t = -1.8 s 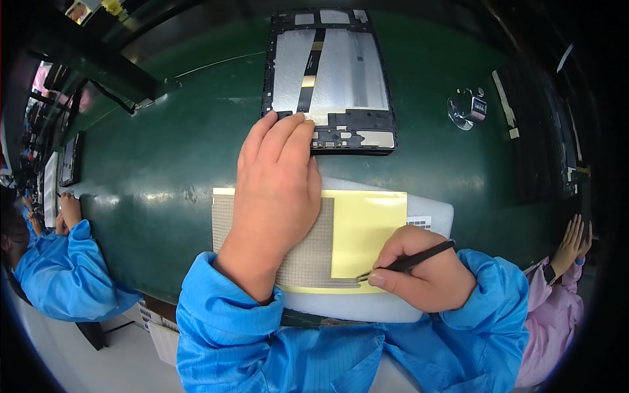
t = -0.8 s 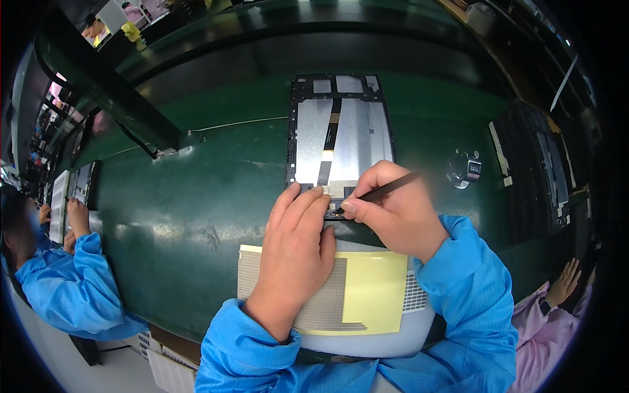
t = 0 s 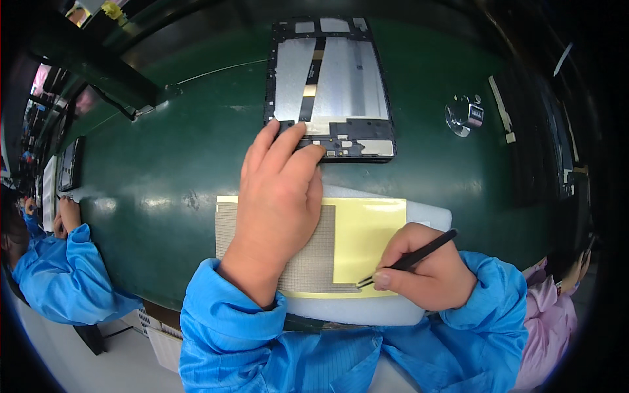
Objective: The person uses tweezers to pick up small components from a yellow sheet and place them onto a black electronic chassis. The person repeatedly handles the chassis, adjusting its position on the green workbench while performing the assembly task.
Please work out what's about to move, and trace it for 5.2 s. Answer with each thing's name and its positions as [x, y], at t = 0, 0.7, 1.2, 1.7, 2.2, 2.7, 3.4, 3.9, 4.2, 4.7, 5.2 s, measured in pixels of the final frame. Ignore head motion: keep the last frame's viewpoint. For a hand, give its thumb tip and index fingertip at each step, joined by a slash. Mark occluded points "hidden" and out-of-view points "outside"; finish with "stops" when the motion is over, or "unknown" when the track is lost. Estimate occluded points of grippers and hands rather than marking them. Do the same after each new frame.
black tweezers: [411, 258] [421, 240] [399, 126] [401, 135] [400, 137] [415, 127] [423, 96] [408, 102] [406, 103] [516, 170] [555, 209]
black and silver tablet chassis: [330, 86] [331, 86] [326, 78] [327, 76] [328, 77] [327, 76] [294, 101] [142, 215] [132, 185] stops
left hand: [307, 174]/[317, 148] [306, 171]/[317, 150] [309, 177]/[319, 155] [310, 180]/[318, 154] [311, 182]/[318, 154] [312, 180]/[316, 147] [255, 145]/[263, 123] [143, 248]/[149, 235] [128, 224]/[144, 247] [370, 336]/[385, 297] [491, 281]/[488, 230]
right hand: [377, 283]/[387, 270] [392, 260]/[403, 247] [361, 141]/[373, 135] [361, 150]/[371, 142] [360, 153]/[370, 145] [374, 133]/[386, 125] [404, 82]/[406, 87] [385, 90]/[389, 99] [395, 93]/[388, 97] [571, 209]/[578, 206] [563, 193]/[564, 192]

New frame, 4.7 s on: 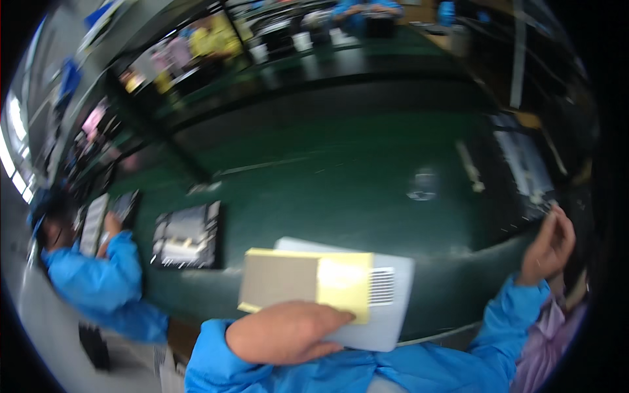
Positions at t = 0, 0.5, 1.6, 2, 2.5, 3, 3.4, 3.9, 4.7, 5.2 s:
black tweezers: [473, 210] [542, 228] hidden hidden hidden hidden hidden hidden [447, 169] [447, 168]
stack of tablet chassis: [506, 175] [506, 175] [497, 180] [507, 180] [362, 146] [324, 171] stops
black and silver tablet chassis: [521, 165] [521, 165] [509, 171] [518, 174] [367, 133] [322, 157] [325, 155] stops
left hand: [336, 345]/[349, 317] [450, 306]/[447, 267] [482, 192]/[466, 187] [491, 201]/[478, 185] [284, 185]/[315, 166] [273, 194]/[276, 175] [273, 190]/[279, 174] [284, 200]/[275, 177] stops
right hand: [549, 218]/[556, 211] [546, 208]/[549, 206] [540, 201]/[525, 195] [549, 217]/[537, 202] [427, 182]/[419, 161] [367, 176]/[372, 165] [386, 184]/[397, 156] [419, 197]/[432, 163] [417, 198]/[422, 172] [416, 200]/[424, 170]

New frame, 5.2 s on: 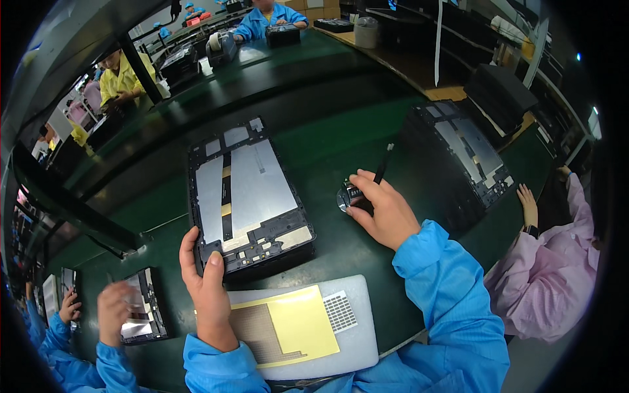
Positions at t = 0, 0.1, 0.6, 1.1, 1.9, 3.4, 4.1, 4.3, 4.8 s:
black tweezers: [381, 169] [388, 170] [357, 314] [338, 329] [284, 219] [351, 292] [308, 205] [309, 203] [311, 208]
left hand: [214, 254]/[197, 226] [214, 254]/[198, 227] [219, 246]/[199, 220] [218, 243]/[198, 219] [228, 250]/[200, 222] stops
right hand: [355, 210]/[357, 177] [356, 210]/[360, 172] [356, 321]/[342, 314] [321, 347]/[326, 337] [257, 237]/[269, 225] [328, 307]/[342, 291] [278, 229]/[293, 216] [278, 227]/[293, 215] [285, 227]/[297, 215]

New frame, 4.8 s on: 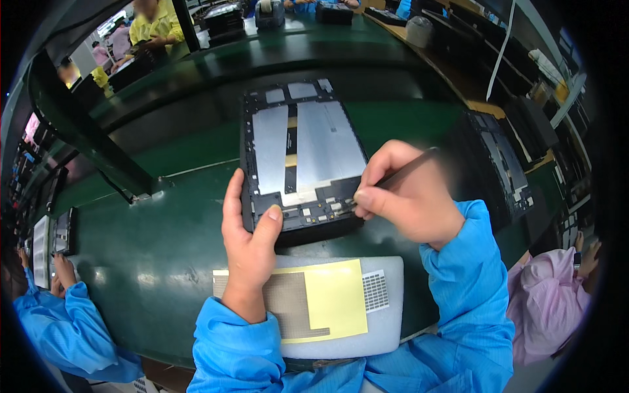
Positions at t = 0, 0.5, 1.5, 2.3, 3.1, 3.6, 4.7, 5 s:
black tweezers: [393, 176] [414, 256] [402, 183] [391, 202] [406, 202] [405, 251] [362, 307] [366, 304]
black and silver tablet chassis: [304, 150] [304, 151] [304, 151] [304, 149] [299, 131] [184, 255] [141, 262] [141, 262]
left hand: [274, 206]/[241, 171] [246, 203]/[213, 178] [308, 252]/[311, 244] [302, 236]/[286, 218] [277, 222]/[241, 179] [203, 336]/[191, 299] [318, 276]/[321, 266] [311, 275]/[315, 263]
right hand: [362, 190]/[375, 180] [395, 262]/[403, 258] [369, 203]/[380, 194] [347, 222]/[357, 210] [379, 192]/[384, 170] [373, 266]/[368, 250] [339, 325]/[347, 315] [344, 319]/[351, 310]

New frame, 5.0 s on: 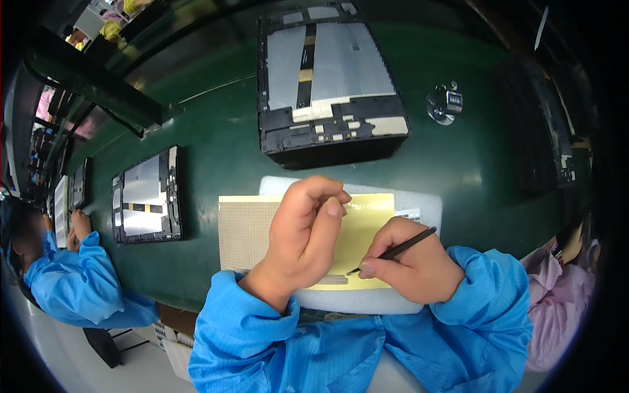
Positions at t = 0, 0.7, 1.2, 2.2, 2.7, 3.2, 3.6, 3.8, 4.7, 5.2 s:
black tweezers: [395, 251] [386, 105] [428, 194] [426, 99] [419, 97] [440, 112] [447, 207] [448, 205] [418, 114] [409, 121]
left hand: [332, 205]/[339, 189] [316, 195]/[289, 150] [315, 193]/[291, 145] [312, 195]/[288, 148] [310, 198]/[288, 151] [308, 198]/[284, 148] [368, 263]/[376, 228] [374, 263]/[379, 228] [323, 210]/[307, 160] [330, 211]/[308, 158]
right hand: [367, 267]/[376, 256] [344, 125]/[358, 113] [380, 212]/[393, 197] [384, 119]/[398, 109] [379, 116]/[391, 108] [408, 128]/[421, 116] [425, 214]/[433, 208] [423, 215]/[430, 208] [372, 130]/[385, 124] [360, 136]/[372, 128]

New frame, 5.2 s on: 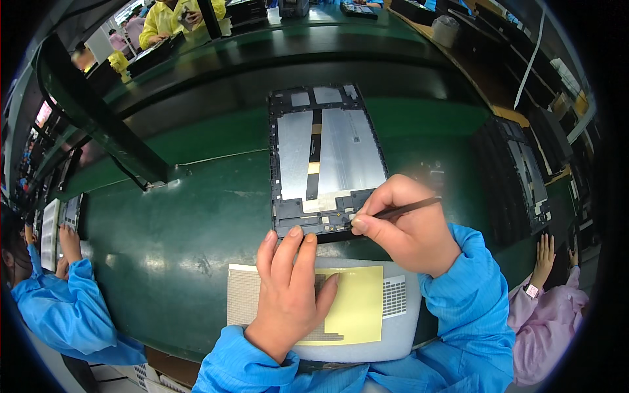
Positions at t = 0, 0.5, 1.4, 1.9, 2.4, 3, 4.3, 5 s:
black tweezers: [397, 210] [448, 190] [438, 235] [402, 289] [385, 305] [431, 268] [414, 235] [370, 206]
black and silver tablet chassis: [326, 155] [326, 155] [295, 149] [201, 255] [150, 252] [157, 252] stops
left hand: [327, 279]/[311, 239] [306, 258]/[267, 220] [234, 253]/[242, 214] [177, 310]/[191, 279] [139, 275]/[161, 279] [311, 239]/[299, 213] [310, 241]/[295, 207] [310, 247]/[297, 208]
right hand: [357, 224]/[367, 217] [417, 182]/[421, 175] [392, 253]/[418, 228] [367, 311]/[375, 296] [355, 315]/[334, 297] [405, 282]/[411, 270] [376, 249]/[389, 236] [342, 223]/[350, 212]

